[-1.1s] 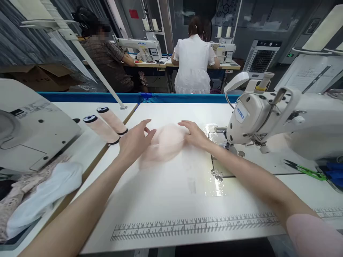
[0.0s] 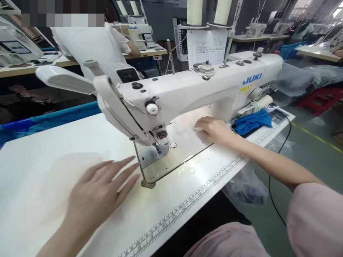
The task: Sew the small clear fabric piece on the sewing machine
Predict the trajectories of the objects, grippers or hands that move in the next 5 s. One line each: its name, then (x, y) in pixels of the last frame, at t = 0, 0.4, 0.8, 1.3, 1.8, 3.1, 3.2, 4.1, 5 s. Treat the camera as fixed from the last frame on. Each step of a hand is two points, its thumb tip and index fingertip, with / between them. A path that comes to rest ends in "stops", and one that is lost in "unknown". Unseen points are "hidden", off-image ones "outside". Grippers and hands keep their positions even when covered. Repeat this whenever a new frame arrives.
small sheer fabric piece: (189, 128) (191, 127) (201, 139) (190, 188) (176, 201) (164, 182) (164, 182) (164, 187) (171, 177)
left hand: (136, 176)/(143, 162) (198, 164)/(197, 159) (202, 137)/(201, 128) (190, 183)/(182, 178) (162, 183)/(160, 187) (158, 170)/(158, 174) (158, 170)/(159, 174) (158, 173)/(162, 161) (166, 174)/(166, 165)
right hand: (204, 131)/(194, 131) (203, 119)/(200, 121) (207, 162)/(210, 162) (169, 173)/(198, 166) (147, 185)/(165, 188) (166, 167)/(163, 164) (166, 168)/(163, 165) (172, 174)/(168, 183) (166, 154)/(168, 155)

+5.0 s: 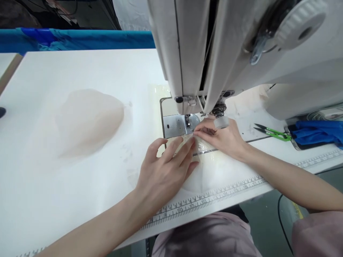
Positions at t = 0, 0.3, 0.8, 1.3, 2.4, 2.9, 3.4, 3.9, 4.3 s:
small sheer fabric piece: (197, 161) (197, 158) (195, 149) (195, 147) (196, 151) (194, 134) (195, 143) (193, 144) (193, 141)
left hand: (194, 156)/(197, 146) (190, 150)/(197, 140) (192, 149)/(193, 133) (192, 148)/(193, 133) (186, 164)/(182, 164) (184, 139)/(193, 140) (190, 148)/(182, 162) (185, 160)/(196, 150) (185, 151)/(195, 142)
right hand: (197, 131)/(197, 132) (199, 138)/(197, 132) (198, 135)/(194, 125) (197, 134)/(195, 126) (212, 159)/(216, 164) (210, 131)/(200, 132) (206, 143)/(200, 146) (207, 146)/(203, 153) (206, 140)/(199, 144)

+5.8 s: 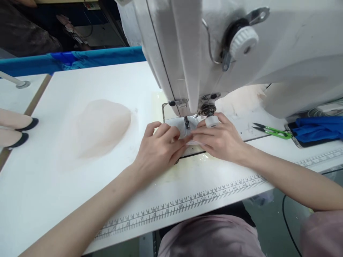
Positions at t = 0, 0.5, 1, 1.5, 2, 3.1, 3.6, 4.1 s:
small sheer fabric piece: (188, 136) (188, 134) (187, 130) (187, 128) (187, 128) (187, 136) stops
left hand: (185, 142)/(190, 138) (183, 145)/(193, 138) (182, 138)/(190, 133) (181, 139)/(188, 133) (181, 136)/(188, 130) (179, 139)/(180, 138) (186, 145)/(191, 136) (189, 148)/(192, 134)
right hand: (199, 135)/(196, 140) (199, 136)/(194, 141) (198, 133)/(193, 133) (196, 136)/(193, 134) (196, 133)/(194, 133) (202, 137)/(194, 143) (201, 133)/(195, 131) (196, 136)/(196, 132)

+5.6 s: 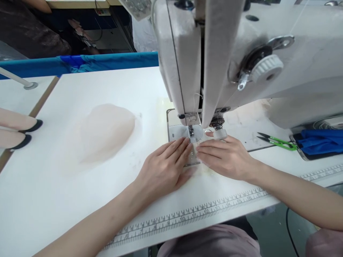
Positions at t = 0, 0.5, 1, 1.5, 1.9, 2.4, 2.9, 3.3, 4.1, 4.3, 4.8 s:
small sheer fabric piece: (193, 148) (193, 147) (192, 146) (192, 145) (192, 144) (192, 140) (191, 137) (190, 135) (182, 156) (189, 153) (193, 158)
left hand: (195, 166)/(194, 146) (188, 159)/(191, 147) (187, 156)/(192, 144) (186, 157)/(190, 146) (189, 159)/(194, 147) (190, 157)/(192, 145) (190, 154)/(191, 141) (189, 148)/(189, 133) (194, 176)/(193, 170) (180, 148)/(174, 139) (187, 149)/(181, 163)
right hand: (203, 154)/(199, 158) (201, 154)/(199, 157) (203, 150)/(196, 150) (203, 153)/(198, 153) (203, 151)/(196, 151) (199, 151)/(195, 144) (199, 148)/(195, 140) (198, 144)/(199, 140) (199, 164)/(189, 163) (211, 158)/(206, 169) (198, 155)/(191, 150)

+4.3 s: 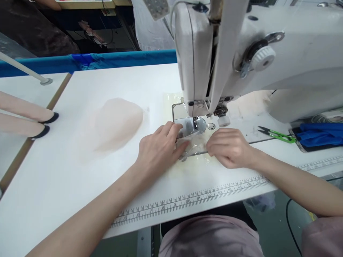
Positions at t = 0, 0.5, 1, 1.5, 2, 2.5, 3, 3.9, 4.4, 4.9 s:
small sheer fabric piece: (193, 143) (198, 145) (204, 160) (204, 164) (202, 162) (201, 161) (201, 163) (200, 154) (204, 151) (201, 143)
left hand: (185, 138)/(180, 130) (193, 137)/(187, 150) (203, 151)/(193, 145) (200, 152)/(199, 146) (198, 150)/(195, 152) (190, 152)/(195, 154) (190, 152)/(196, 154) (194, 146)/(196, 140) (196, 147)/(202, 142) (195, 146)/(200, 136)
right hand: (214, 146)/(209, 157) (202, 143)/(196, 139) (198, 143)/(202, 145) (196, 146)/(211, 155) (203, 148)/(201, 147) (204, 147)/(203, 143) (205, 148)/(199, 146) (204, 137)/(201, 142) (207, 134)/(201, 133) (203, 134)/(201, 128)

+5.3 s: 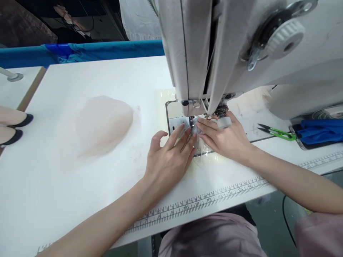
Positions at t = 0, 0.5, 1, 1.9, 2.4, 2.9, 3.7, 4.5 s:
small sheer fabric piece: (197, 143) (197, 142) (198, 143) (199, 143) (197, 142) (196, 135) (194, 131) (195, 129)
right hand: (201, 134)/(199, 126) (202, 132)/(198, 125) (203, 145)/(203, 139) (208, 140)/(203, 142) (209, 142)/(202, 146) (205, 132)/(199, 135) (202, 138)/(197, 133) (203, 134)/(200, 132)

